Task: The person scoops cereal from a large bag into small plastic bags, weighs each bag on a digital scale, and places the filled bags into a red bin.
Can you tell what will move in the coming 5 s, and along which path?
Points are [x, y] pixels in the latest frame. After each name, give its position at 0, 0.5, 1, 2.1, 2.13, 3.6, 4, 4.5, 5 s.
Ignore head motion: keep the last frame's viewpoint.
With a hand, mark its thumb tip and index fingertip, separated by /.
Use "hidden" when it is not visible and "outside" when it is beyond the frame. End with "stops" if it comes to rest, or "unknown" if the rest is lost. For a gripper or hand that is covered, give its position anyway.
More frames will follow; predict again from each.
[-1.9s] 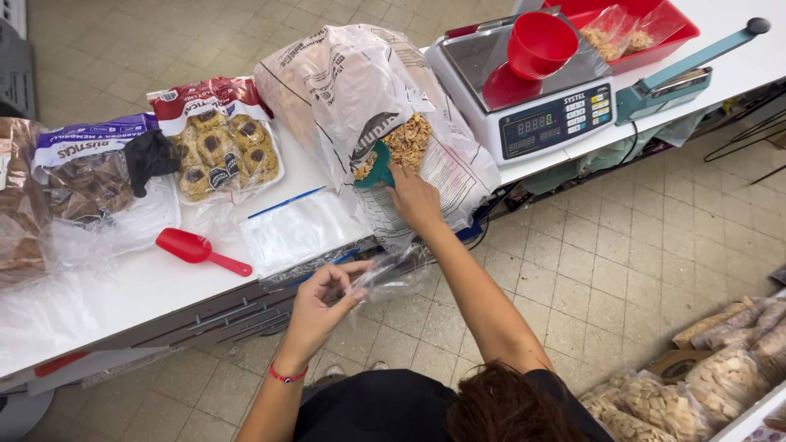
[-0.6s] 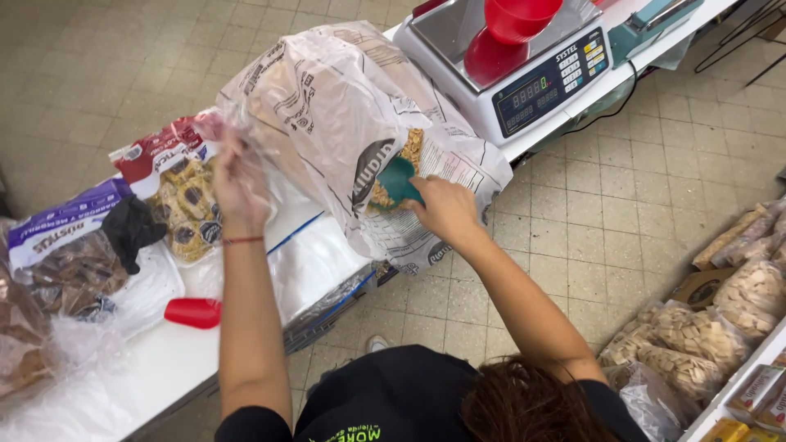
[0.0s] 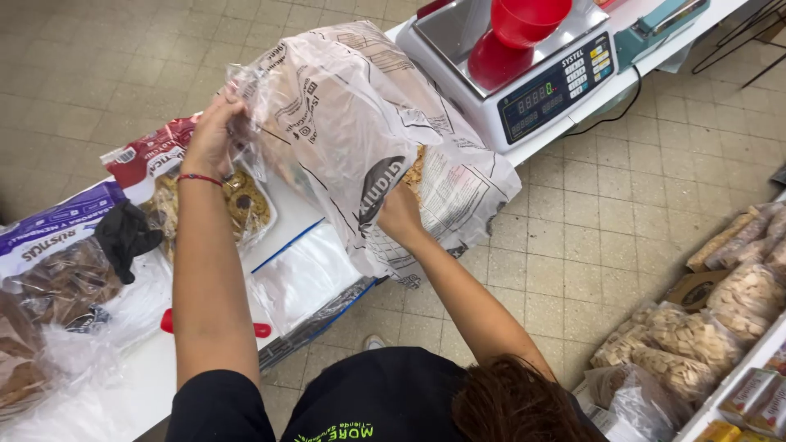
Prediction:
teal plastic scoop: [414, 186] [421, 184] [489, 198] [500, 219] [497, 218] [478, 195] [469, 202] [482, 197] [462, 204]
small clear plastic bag: [246, 110] [215, 229] [455, 215] [433, 243] [432, 243] [435, 212] [429, 216] [438, 240] [408, 268]
left hand: [243, 105]/[241, 109] [216, 266]/[217, 266] [447, 227]/[452, 221] [440, 269]/[440, 208] [442, 267]/[439, 205] [450, 235]/[433, 145] [444, 231]/[436, 189] [441, 213]/[460, 209] [390, 202]/[398, 191]
right hand: [370, 199]/[373, 199] [440, 197]/[439, 176] [522, 220]/[515, 196] [547, 225]/[528, 201] [545, 224]/[525, 201] [498, 173]/[498, 152] [481, 176]/[490, 157] [509, 185]/[507, 164] [503, 198]/[497, 195]

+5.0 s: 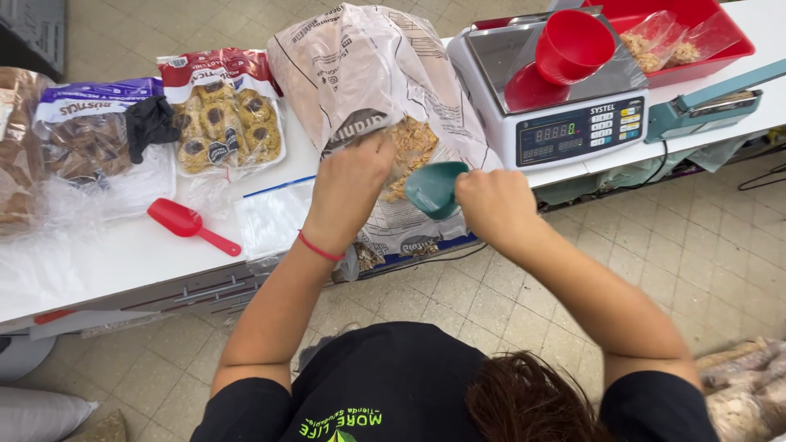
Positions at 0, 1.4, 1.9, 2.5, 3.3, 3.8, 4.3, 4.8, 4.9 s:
teal plastic scoop: [440, 189] [389, 148] [415, 123] [492, 174] [440, 168] [437, 198] [380, 146] [407, 136] [418, 144]
small clear plastic bag: [368, 227] [383, 177] [385, 178] [381, 194] [377, 225] [362, 220] [393, 182] [387, 184] [387, 185]
left hand: [373, 161]/[383, 153] [397, 206]/[397, 207] [395, 199]/[391, 200] [395, 176]/[389, 176] [402, 198]/[393, 197] [386, 151]/[384, 139] [385, 200]/[385, 200] [385, 198]/[378, 202] [385, 199]/[379, 203]
right hand: [478, 195]/[474, 192] [384, 157]/[387, 139] [399, 124]/[412, 118] [543, 209]/[538, 172] [472, 149]/[492, 132] [476, 215]/[478, 205] [395, 167]/[400, 149] [429, 165]/[432, 142] [450, 183]/[453, 160]

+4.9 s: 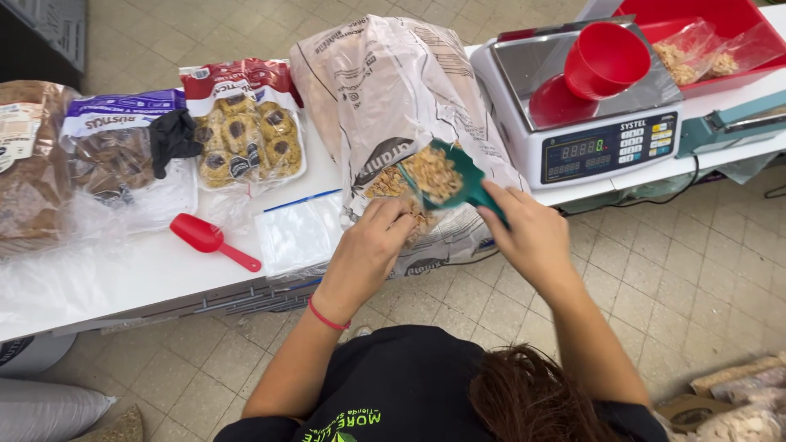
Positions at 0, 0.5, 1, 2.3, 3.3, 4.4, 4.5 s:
teal plastic scoop: [448, 177] [512, 216] [473, 220] [404, 174] stops
small clear plastic bag: [414, 215] [422, 221] [428, 226] [527, 205] [645, 20] [609, 58] [609, 58]
left hand: [411, 229]/[405, 233] [400, 238]/[410, 241] [405, 245]/[418, 249] [583, 158]/[578, 155] outside [498, 202]/[504, 179] [457, 182]/[460, 171]
right hand: [477, 212]/[480, 187] [576, 239]/[565, 197] [505, 186]/[530, 184] [455, 249]/[489, 219] [637, 66]/[643, 33] [432, 225]/[426, 199] [415, 221]/[418, 186]

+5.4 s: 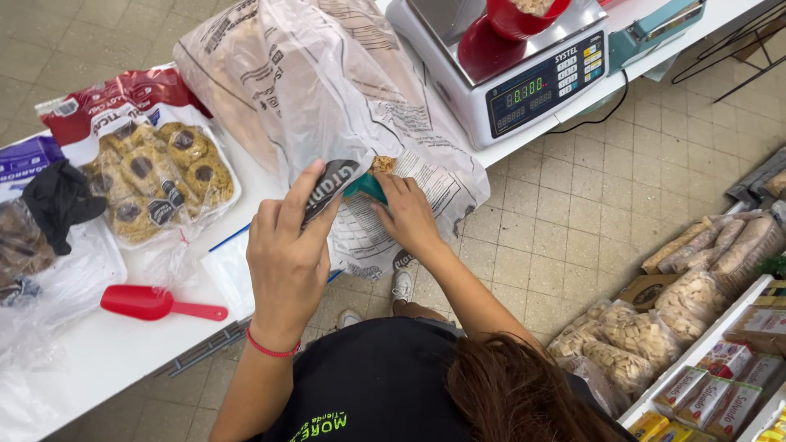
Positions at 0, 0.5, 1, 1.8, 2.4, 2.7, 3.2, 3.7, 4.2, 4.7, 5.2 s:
teal plastic scoop: [364, 185] [364, 206] stops
small clear plastic bag: [532, 6] [532, 6] [532, 6] outside outside outside outside outside hidden hidden hidden
left hand: [304, 220]/[337, 189] [526, 244]/[542, 226] [590, 63]/[610, 37] outside outside outside outside [586, 190]/[576, 178] [373, 340]/[357, 334] [274, 290]/[280, 273] [254, 273]/[255, 252]
right hand: [373, 205]/[373, 170] [520, 195]/[516, 179] outside outside outside outside outside [614, 153]/[600, 159] [474, 339]/[461, 344] [344, 356]/[335, 358] [309, 350]/[302, 344]

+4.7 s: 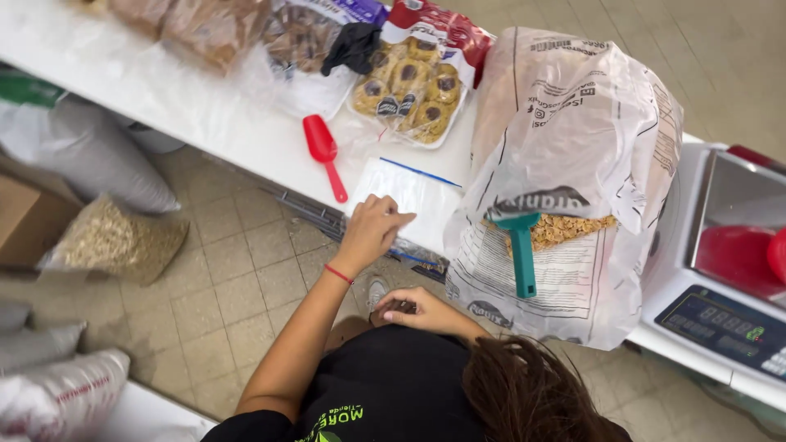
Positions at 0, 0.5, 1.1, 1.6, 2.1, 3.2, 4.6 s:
small clear plastic bag: hidden [392, 200] [397, 202] [380, 194] [328, 223] [350, 269] [369, 317]
left hand: [395, 225]/[411, 220] [397, 201]/[414, 191] [408, 204]/[406, 188] [405, 167]/[401, 168] [329, 260]/[356, 188] [328, 238]/[343, 175] [378, 282]/[373, 295]
right hand: [381, 317]/[373, 310] [366, 285]/[366, 275] [357, 294]/[360, 284] [378, 268]/[389, 247] [338, 247]/[332, 240] [383, 286]/[381, 290] [366, 356]/[345, 324]

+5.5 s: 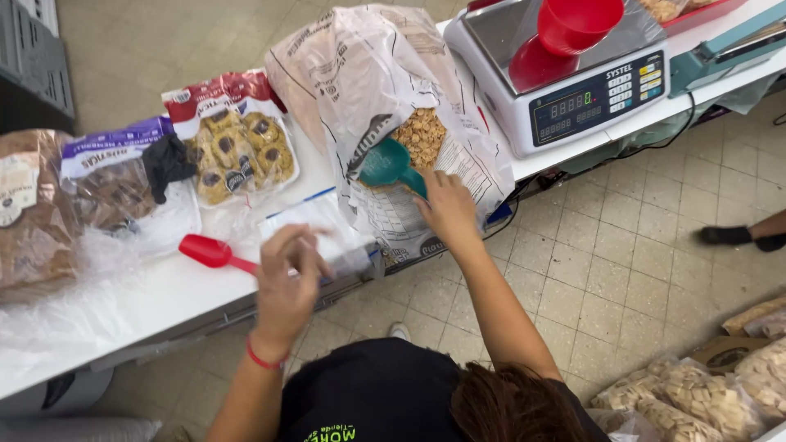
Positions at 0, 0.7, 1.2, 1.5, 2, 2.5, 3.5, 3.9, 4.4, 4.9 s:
teal plastic scoop: [392, 166] [394, 180] [409, 181] hidden hidden hidden [544, 129] [575, 148] [647, 146] [596, 128]
small clear plastic bag: [322, 252] [341, 192] [347, 173] [336, 175] [387, 240] [438, 128] [547, 143] [523, 157] [523, 165] [513, 172]
large Granix cereal bag: [387, 123] [387, 123] [388, 101] [396, 92] [426, 95] [476, 73] [467, 55] stops
left hand: [311, 247]/[304, 222] [344, 200]/[349, 147] [361, 196]/[369, 144] [377, 183]/[348, 138] [456, 215]/[415, 208] [451, 135]/[456, 143] [547, 152]/[546, 161] [511, 166]/[511, 170] [519, 169]/[516, 175] [510, 161]/[512, 173]
right hand: [414, 201]/[424, 175] [413, 204]/[409, 189] [397, 188]/[404, 187] [415, 178]/[416, 178] [414, 184]/[400, 180] [431, 149]/[429, 148] [558, 175]/[564, 154] [599, 201]/[608, 183] [680, 196]/[686, 177] [616, 165]/[619, 151]

